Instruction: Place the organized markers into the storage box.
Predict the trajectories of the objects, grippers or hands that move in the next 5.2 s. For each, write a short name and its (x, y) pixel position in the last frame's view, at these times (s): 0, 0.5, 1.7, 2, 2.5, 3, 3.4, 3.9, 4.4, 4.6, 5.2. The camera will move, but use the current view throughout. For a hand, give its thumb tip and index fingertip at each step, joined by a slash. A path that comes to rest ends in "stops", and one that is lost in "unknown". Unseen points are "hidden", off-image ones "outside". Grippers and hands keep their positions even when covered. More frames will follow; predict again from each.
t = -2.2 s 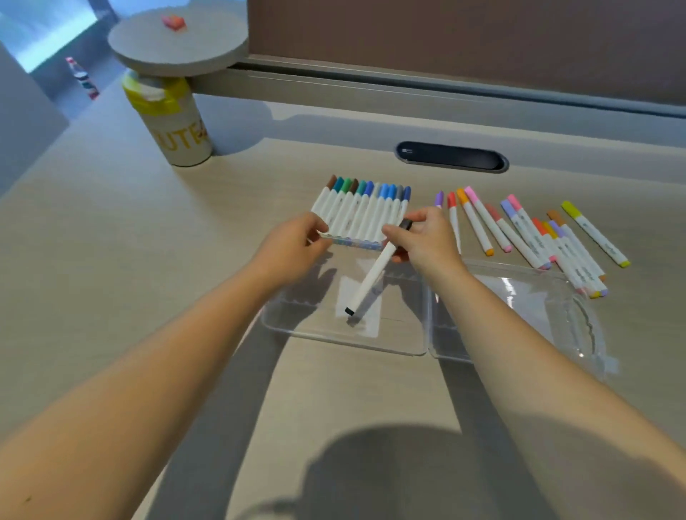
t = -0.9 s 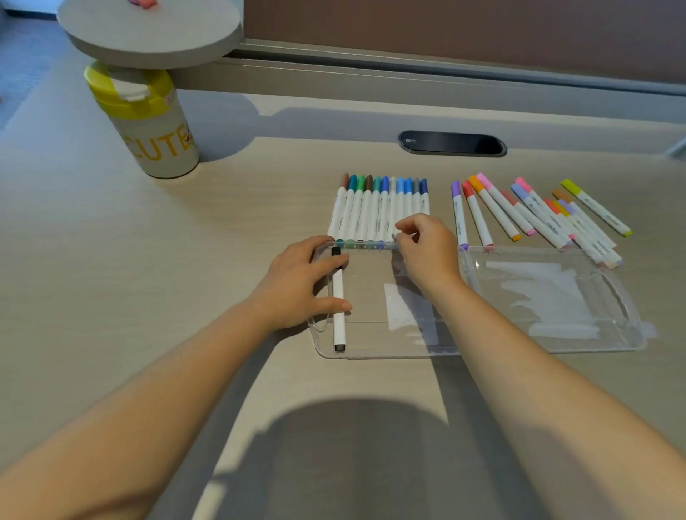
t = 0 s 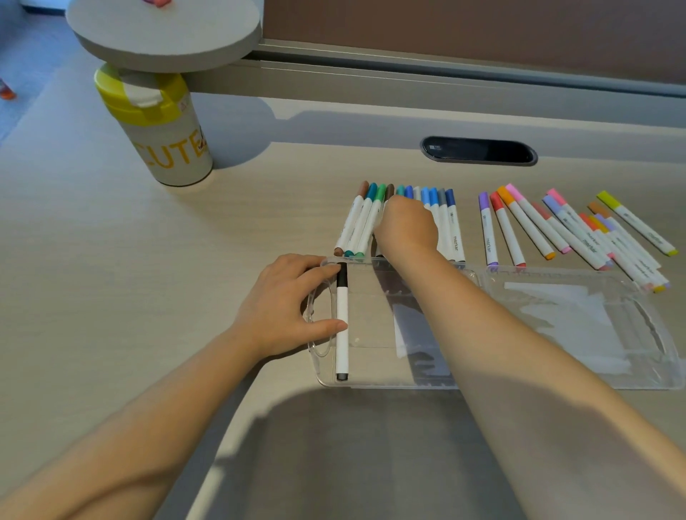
gray-capped marker: (445, 223) (445, 223) (446, 195) (393, 300) (382, 326) (351, 322) stops
off-white-capped marker: (417, 193) (417, 193) (417, 193) (417, 193) (417, 193) (417, 193) (415, 192) (412, 190) (398, 238) (375, 304) (364, 323)
dark brown-capped marker: (387, 198) (394, 204) (375, 221) stops
clear plastic storage case: (488, 326) (505, 327) (505, 327) (505, 327) (505, 327) (487, 324) stops
left hand: (347, 320)/(334, 276) (348, 319)/(336, 270) (378, 326)/(358, 261) (368, 311)/(342, 257) (378, 310)/(371, 257) (375, 326)/(358, 262) (352, 320)/(346, 262) (351, 320)/(347, 262) (352, 300)/(333, 250) (325, 287)/(318, 254) (377, 324)/(367, 260)
right hand: (390, 218)/(389, 212) (386, 214)/(398, 197) (429, 214)/(470, 134) (388, 282)/(388, 241) (401, 266)/(395, 248) (422, 228)/(417, 219) (397, 210)/(396, 200) (408, 219)/(416, 200) (388, 241)/(404, 170) (369, 286)/(366, 244) (405, 234)/(394, 223)

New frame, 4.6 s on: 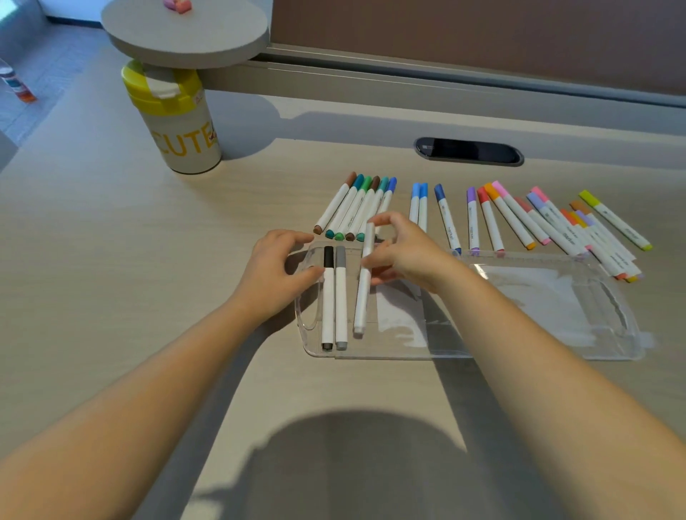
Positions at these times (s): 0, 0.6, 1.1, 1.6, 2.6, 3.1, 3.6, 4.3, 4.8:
off-white-capped marker: (364, 280) (355, 300) (344, 334) stops
dark brown-capped marker: (363, 208) (363, 208) (362, 212) (362, 228) (350, 300) (332, 298) (341, 309) stops
light brown-capped marker: (336, 203) (336, 203) (336, 203) (336, 203) (336, 203) (336, 203) (312, 211) (336, 202) (360, 310)
clear plastic storage case: (465, 305) (465, 305) (465, 305) (465, 305) (465, 305) (431, 299) (448, 306) stops
left hand: (319, 264)/(314, 236) (366, 299)/(359, 243) (319, 266)/(302, 224) (304, 273)/(302, 228) (319, 274)/(311, 233) (340, 299)/(327, 237) (273, 269)/(283, 239) (292, 276)/(298, 243) (321, 275)/(321, 241)
right hand: (359, 263)/(358, 227) (394, 219)/(385, 210) (371, 201)/(369, 194) (365, 202)/(369, 193) (351, 266)/(340, 238) (365, 211)/(361, 198) (314, 190)/(328, 178) (329, 213)/(347, 147) (361, 278)/(350, 247)

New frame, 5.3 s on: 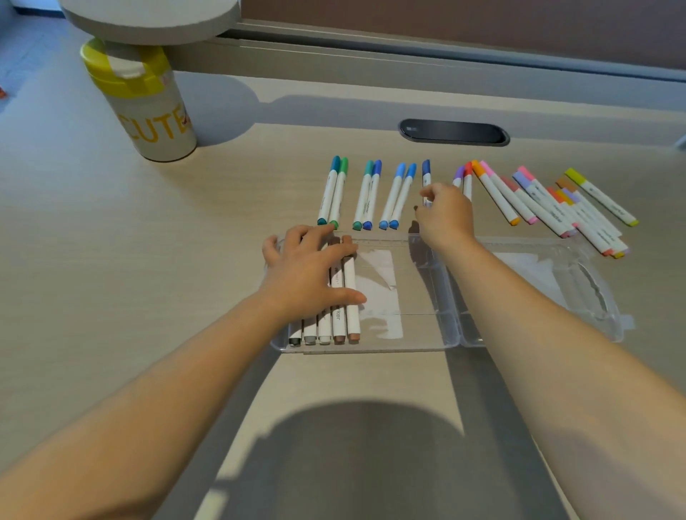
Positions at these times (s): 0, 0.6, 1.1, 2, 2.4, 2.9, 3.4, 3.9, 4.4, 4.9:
navy-capped marker: (427, 182) (421, 168) (381, 276) (357, 293) stops
royal blue-capped marker: (373, 195) (373, 195) (373, 195) (371, 196) (374, 213) (379, 257) (371, 293) stops
bright blue-capped marker: (403, 196) (403, 196) (403, 196) (403, 196) (403, 196) (403, 196) (403, 196) (404, 194) (413, 193) (389, 279)
left hand: (365, 291)/(358, 237) (367, 290)/(360, 236) (330, 252)/(326, 223) (365, 286)/(349, 226) (364, 285)/(348, 224) (346, 260)/(330, 212) (376, 282)/(363, 225) (377, 285)/(363, 226) (374, 283)/(359, 225) (349, 267)/(341, 234)
right hand: (424, 203)/(423, 184) (413, 177)/(437, 127) (375, 260)/(368, 220) (377, 187)/(376, 183) (378, 186)/(381, 174) (375, 239)/(368, 202) (405, 205)/(399, 194) (403, 198)/(411, 175) (417, 205)/(426, 167) (380, 289)/(382, 278)

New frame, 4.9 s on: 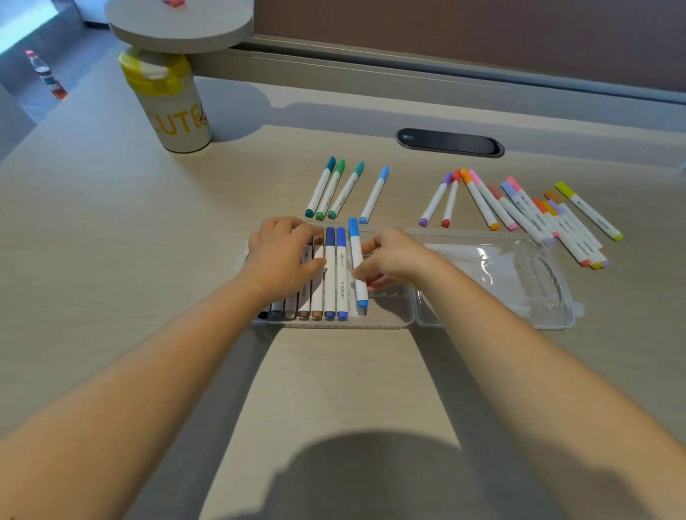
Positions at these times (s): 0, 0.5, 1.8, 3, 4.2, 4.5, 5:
bright blue-capped marker: (358, 264) (351, 271) (279, 277) stops
light blue-capped marker: (374, 195) (374, 195) (374, 265) (315, 280) (294, 270) stops
dark teal-capped marker: (320, 187) (320, 187) (320, 187) (320, 187) (330, 192) (307, 273) (307, 275)
left hand: (325, 252)/(323, 223) (354, 255)/(346, 211) (325, 247)/(319, 210) (327, 272)/(324, 225) (282, 242)/(274, 205) (273, 242)/(268, 208) (316, 277)/(316, 223)
right hand: (351, 273)/(353, 263) (373, 198)/(367, 183) (358, 252)/(371, 261) (362, 200)/(357, 203) (322, 200)/(334, 144) (305, 246)/(303, 223) (346, 225)/(342, 213)

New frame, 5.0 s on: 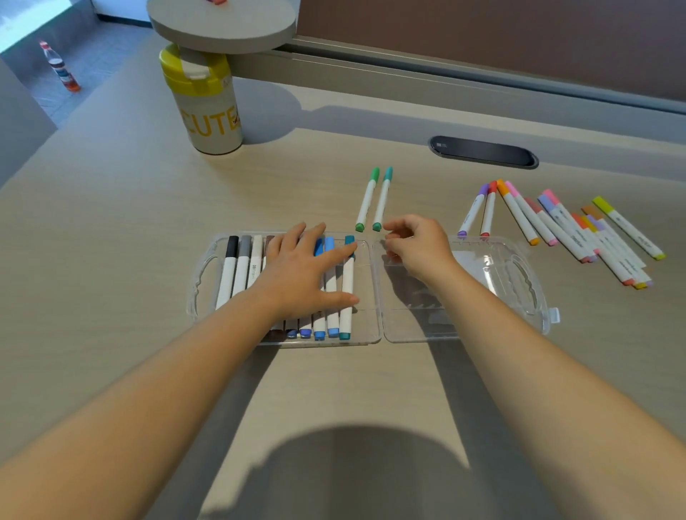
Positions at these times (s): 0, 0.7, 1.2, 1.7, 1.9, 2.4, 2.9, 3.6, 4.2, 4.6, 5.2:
sea-green-capped marker: (383, 198) (383, 198) (393, 188) (361, 261) (355, 274) (354, 273) (455, 275) stops
green-capped marker: (368, 199) (368, 199) (368, 199) (368, 199) (368, 199) (373, 192) (403, 173) (441, 280) stops
red-capped marker: (489, 210) (489, 210) (489, 210) (489, 210) (489, 210) (489, 210) (489, 210) (489, 210) (495, 192) (486, 211) (492, 227)
left hand: (358, 290)/(356, 233) (350, 277)/(348, 224) (350, 277)/(346, 221) (323, 235)/(320, 211) (323, 241)/(319, 214) (356, 273)/(356, 224) (358, 277)/(357, 226) (358, 258)/(351, 212) (426, 285)/(427, 231) (460, 287)/(456, 235) (443, 283)/(435, 232)
right hand: (386, 236)/(380, 223) (389, 197)/(389, 193) (390, 189)/(406, 160) (357, 235)/(361, 214) (361, 236)/(357, 216) (379, 209)/(382, 203) (386, 193)/(422, 118) (386, 230)/(378, 215) (486, 208)/(481, 202) (488, 207)/(489, 206) (490, 227)/(494, 180)

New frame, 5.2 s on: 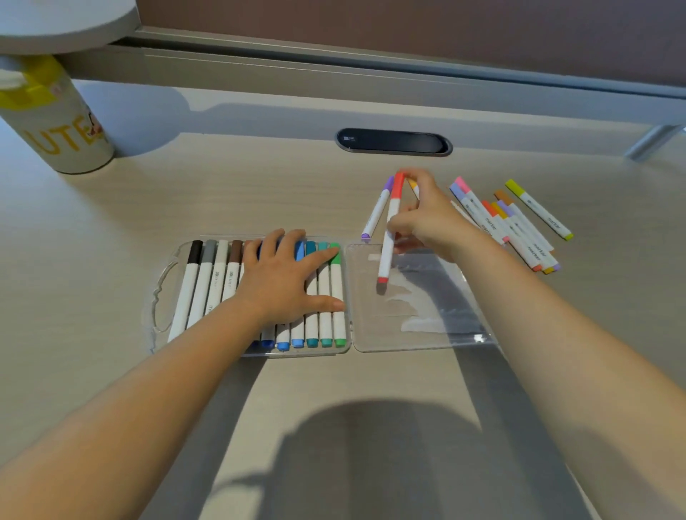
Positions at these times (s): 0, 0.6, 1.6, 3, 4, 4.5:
red-capped marker: (391, 227) (352, 293) (426, 290) (440, 305) stops
red-orange-capped marker: (511, 236) (511, 236) (496, 209) (471, 295) (457, 297) (450, 305)
left hand: (343, 295)/(336, 238) (347, 277)/(338, 228) (440, 294)/(428, 239) (416, 297)/(409, 255) (463, 298)/(445, 247) (465, 312)/(436, 251)
right hand: (387, 228)/(390, 176) (374, 244)/(365, 225) (507, 225)/(504, 207) (462, 277)/(453, 234) (488, 226)/(473, 223) (450, 203)/(441, 197)

